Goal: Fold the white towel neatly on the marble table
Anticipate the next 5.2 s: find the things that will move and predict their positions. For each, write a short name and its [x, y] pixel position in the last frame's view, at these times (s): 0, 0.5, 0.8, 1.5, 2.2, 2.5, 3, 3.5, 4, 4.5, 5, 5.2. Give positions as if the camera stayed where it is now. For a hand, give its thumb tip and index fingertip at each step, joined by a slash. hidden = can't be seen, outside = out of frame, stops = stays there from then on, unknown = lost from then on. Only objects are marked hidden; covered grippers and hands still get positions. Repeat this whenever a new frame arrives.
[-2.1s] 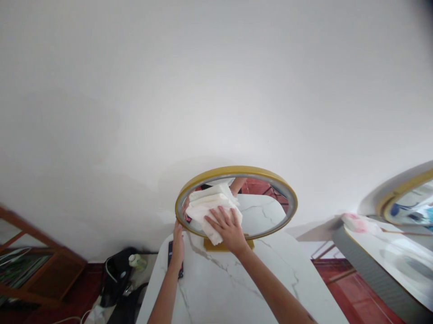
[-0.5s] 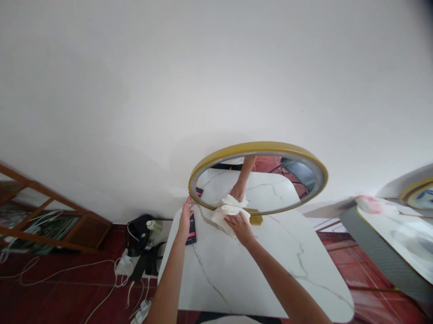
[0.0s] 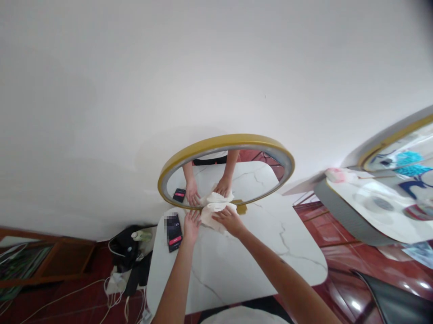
white towel: [216, 217] [249, 215] [265, 223] [286, 200] [279, 194] [280, 184] [257, 207] [258, 211] [307, 181] [290, 187] [243, 235] [240, 234]
left hand: [189, 213]/[193, 208] [202, 216]/[207, 212] [231, 211]/[235, 209] [288, 163]/[304, 147] [285, 162]/[296, 148] [285, 162]/[295, 148] [286, 162]/[294, 148] [285, 169]/[299, 153] [250, 216]/[255, 210] [230, 236]/[229, 222] [235, 251]/[231, 237] [230, 248]/[228, 243]
right hand: [221, 221]/[212, 217] [261, 228]/[247, 214] [274, 227]/[270, 217] [291, 202]/[292, 192] [277, 195]/[281, 187] [275, 190]/[281, 179] [259, 213]/[257, 203] [261, 213]/[260, 203] [307, 190]/[309, 177] [289, 194]/[290, 184] [247, 259]/[238, 243] [244, 248]/[237, 239]

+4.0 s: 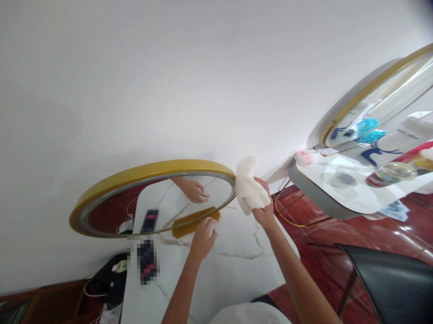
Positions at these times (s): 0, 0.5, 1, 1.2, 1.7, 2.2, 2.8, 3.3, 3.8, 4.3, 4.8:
white towel: [250, 188] [246, 191] [217, 246] [212, 247] [199, 266] [200, 277] [198, 258] [207, 273] [211, 282] [207, 274] [213, 275]
left hand: [213, 230]/[218, 221] [204, 250]/[204, 233] [209, 266]/[206, 251] [202, 265]/[203, 258] [179, 268]/[198, 260] [188, 269]/[193, 262] [174, 257]/[176, 242] [189, 280]/[184, 269] [200, 275]/[197, 267] [184, 278]/[184, 269] [180, 269]/[176, 263]
right hand: [249, 198]/[252, 182] [245, 199]/[247, 187] [221, 272]/[211, 256] [214, 263]/[208, 254] [203, 266]/[202, 255] [208, 300]/[207, 275] [233, 277]/[225, 260] [232, 294]/[224, 288] [215, 255]/[212, 249] [221, 252]/[223, 246] [231, 244]/[230, 238]

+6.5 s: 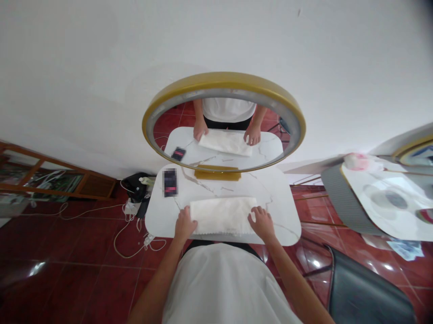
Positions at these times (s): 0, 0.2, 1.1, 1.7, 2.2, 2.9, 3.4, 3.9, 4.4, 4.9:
white towel: [223, 216] [222, 215] [223, 207] [221, 197] [221, 196] [221, 201] [222, 216] [213, 225] [181, 222] [178, 218]
left hand: [193, 221]/[191, 209] [204, 214]/[206, 202] [206, 204]/[205, 192] [204, 193]/[205, 185] [204, 191]/[204, 183] unknown
right hand: [250, 215]/[249, 212] [227, 220]/[226, 205] [221, 215]/[224, 197] [220, 204]/[223, 187] [219, 201]/[222, 185] [220, 207]/[224, 192] [220, 222]/[224, 207] [211, 229]/[216, 213] [180, 230]/[185, 213] [175, 225]/[179, 208]

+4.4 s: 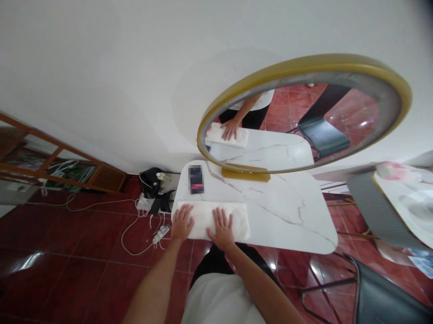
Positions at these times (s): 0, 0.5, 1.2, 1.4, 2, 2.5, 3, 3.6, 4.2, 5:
white towel: [210, 221] [207, 217] [232, 214] [252, 218] [304, 236] [307, 223] [304, 199] [304, 186] [305, 186] [307, 205]
left hand: [191, 217]/[193, 207] [187, 216]/[188, 205] [212, 215]/[211, 202] [231, 218]/[230, 205] [280, 229]/[284, 214] [283, 216]/[287, 204] [283, 195]/[284, 184] [285, 184]/[284, 172] [285, 183]/[283, 171] [284, 198]/[286, 186]
right hand: [210, 228]/[215, 211] [205, 223]/[209, 206] [232, 221]/[234, 205] [251, 226]/[253, 210] [303, 242]/[309, 226] [304, 230]/[309, 214] [302, 204]/[308, 190] [299, 190]/[306, 177] [299, 188]/[306, 175] [300, 206]/[309, 193]

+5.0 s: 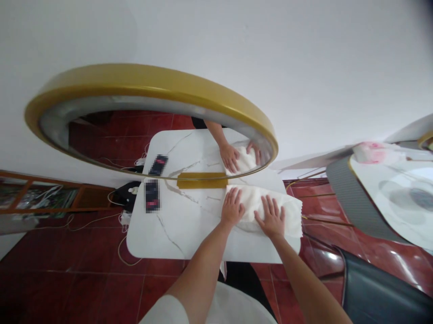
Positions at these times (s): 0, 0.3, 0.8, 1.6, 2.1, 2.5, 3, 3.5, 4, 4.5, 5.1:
white towel: [262, 212] [253, 232] [216, 244] [203, 222] [203, 209] [204, 208] [203, 208] [204, 208] [202, 218] [186, 243] [162, 237]
left hand: [241, 205]/[241, 191] [230, 226]/[230, 211] [194, 243]/[195, 228] [184, 222]/[184, 207] [185, 209]/[184, 195] [185, 208]/[184, 194] [185, 209]/[185, 195] [186, 209]/[185, 195] [184, 216]/[184, 202] [166, 243]/[167, 228] [150, 236]/[153, 223]
right hand: [258, 212]/[265, 197] [248, 234]/[254, 219] [215, 249]/[217, 232] [205, 227]/[206, 210] [204, 215]/[206, 199] [205, 214]/[205, 198] [204, 214]/[206, 198] [203, 215]/[206, 198] [204, 222]/[205, 208] [188, 248]/[189, 232] [158, 238]/[159, 221]

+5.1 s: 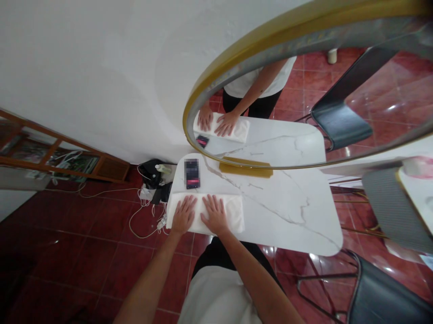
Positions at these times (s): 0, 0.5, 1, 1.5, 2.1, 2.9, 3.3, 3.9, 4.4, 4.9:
white towel: [206, 213] [237, 213] [249, 211] [250, 195] [250, 192] [250, 198] [250, 218] [250, 227] [250, 224] [251, 206]
left hand: [192, 211]/[196, 199] [224, 212]/[229, 200] [235, 208]/[240, 195] [237, 193]/[241, 180] unknown
right hand: [202, 214]/[205, 198] [237, 215]/[237, 201] [245, 212]/[247, 197] [246, 196]/[249, 181] [246, 192]/[249, 178] [247, 199]/[250, 186] [248, 217]/[250, 203] [248, 228]/[250, 213] [248, 227]/[249, 211] unknown

